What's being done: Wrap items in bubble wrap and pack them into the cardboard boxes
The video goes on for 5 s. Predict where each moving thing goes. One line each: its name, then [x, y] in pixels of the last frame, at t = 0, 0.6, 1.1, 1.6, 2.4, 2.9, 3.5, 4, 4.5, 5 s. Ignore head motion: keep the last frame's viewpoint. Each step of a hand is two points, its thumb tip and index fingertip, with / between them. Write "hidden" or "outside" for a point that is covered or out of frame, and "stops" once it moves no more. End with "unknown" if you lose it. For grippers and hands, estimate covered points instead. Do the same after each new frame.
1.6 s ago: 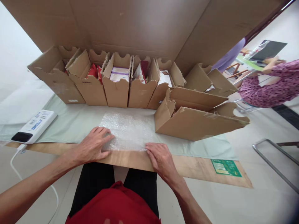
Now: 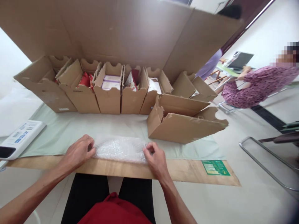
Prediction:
bubble wrap sheet: [121, 149] [130, 156] [125, 139] [125, 139] [124, 141] [124, 160] [245, 110] [171, 108] [168, 112] [168, 112]
cardboard box with red and yellow snack bag: [185, 121] [185, 121] [185, 121] [185, 121] [185, 121] [185, 121] [185, 121] [190, 126] [187, 119] [185, 123]
left hand: [93, 146]/[91, 148] [125, 140]/[131, 131] [117, 156]/[117, 137] [115, 154]/[119, 152] [116, 147]/[116, 140] [121, 159]/[119, 138] [169, 124]/[177, 104] [168, 134]/[178, 134] [164, 133]/[178, 124] unknown
right hand: [145, 146]/[146, 148] [134, 178]/[131, 174] [136, 150]/[134, 141] [133, 162]/[127, 153] [128, 154]/[122, 150] [132, 160]/[134, 146] [238, 118]/[245, 113] [176, 108]/[172, 110] [192, 109]/[184, 104] [203, 137]/[206, 129]

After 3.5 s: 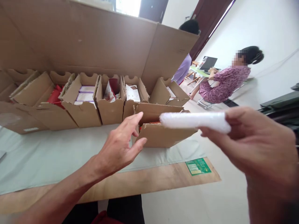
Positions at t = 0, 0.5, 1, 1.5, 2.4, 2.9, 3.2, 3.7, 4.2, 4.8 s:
bubble wrap sheet: [195, 121] [145, 117] [144, 121] [144, 121] [144, 121] [144, 121] [144, 121] [144, 121] hidden hidden
cardboard box with red and yellow snack bag: [164, 129] [165, 132] [161, 127] [163, 129] [167, 158] [157, 135] [163, 131] [166, 123] [163, 110] [156, 98]
left hand: [140, 137]/[144, 117] [143, 146]/[152, 145] [139, 146]/[149, 136] unknown
right hand: [195, 126]/[199, 121] [152, 116]/[149, 118] [164, 117]/[158, 112] [178, 142]/[181, 132] [208, 155]/[190, 142] [185, 122]/[176, 114] unknown

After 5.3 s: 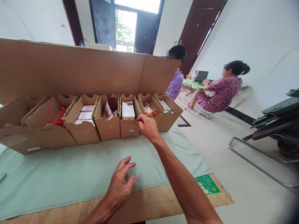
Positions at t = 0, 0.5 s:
cardboard box with white carton: [129, 116] [161, 180]
left hand: [132, 175]/[137, 165] [118, 172]/[111, 150]
right hand: [138, 122]/[135, 121] [215, 212]/[215, 188]

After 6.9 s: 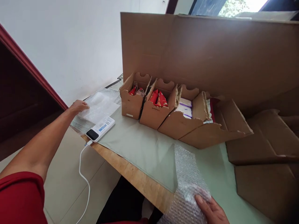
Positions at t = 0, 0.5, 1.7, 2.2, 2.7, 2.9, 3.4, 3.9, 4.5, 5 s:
bubble wrap sheet: hidden outside [203, 207] [173, 181] [171, 174] [171, 177] [166, 172] [168, 174] [168, 175] [182, 188]
left hand: [89, 107]/[86, 106] [157, 170]/[149, 165] [184, 209]/[178, 210] [173, 207]/[170, 208] [160, 187]/[165, 194] [167, 208]/outside [154, 170]/[153, 153] [168, 187]/[171, 170] [148, 198]/[156, 179] [148, 163]/[142, 158]

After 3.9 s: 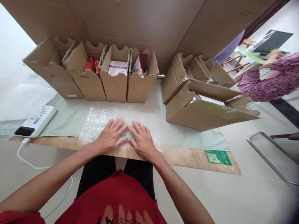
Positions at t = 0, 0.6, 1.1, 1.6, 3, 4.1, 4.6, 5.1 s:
bubble wrap sheet: [121, 128] [120, 128] [127, 131] [128, 131] [151, 128] [148, 132] [150, 135] [151, 131]
left hand: [122, 137]/[124, 125] [108, 151]/[112, 136] [96, 126]/[95, 126] [97, 122]/[91, 117] [139, 145]/[140, 130] [137, 143]/[139, 142] [138, 147]/[142, 140] [142, 132]/[140, 125]
right hand: [132, 138]/[131, 127] [155, 147]/[148, 146] [164, 141]/[166, 130] [162, 135]/[163, 128] [162, 141]/[155, 139] [158, 145]/[155, 141] [152, 146]/[146, 142] [155, 141]/[151, 134]

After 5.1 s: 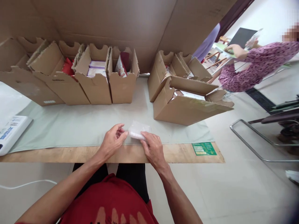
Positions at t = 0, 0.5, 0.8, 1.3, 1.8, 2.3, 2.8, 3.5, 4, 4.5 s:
bubble wrap sheet: [138, 131] [159, 151] [229, 144] [235, 96] [220, 99] hidden hidden [187, 130] stops
cardboard box with white carton: [190, 102] [190, 102] [190, 102] [193, 104] [190, 103] [195, 103] [190, 109] [147, 132] [152, 124] [157, 130]
left hand: [129, 133]/[127, 126] [143, 155]/[145, 131] [171, 136]/[184, 114] [182, 106]/[186, 99] [182, 105]/[182, 102] [184, 105]/[194, 93] [173, 120]/[170, 99] [129, 135]/[124, 119] [128, 128]/[121, 112] [134, 126]/[130, 111]
right hand: [142, 140]/[138, 134] [150, 159]/[151, 138] [212, 149]/[212, 148] [239, 99]/[240, 100] [219, 103]/[217, 104] [234, 100]/[228, 105] [208, 121]/[207, 119] [169, 154]/[173, 148] [166, 163]/[183, 147] [162, 158]/[183, 146]

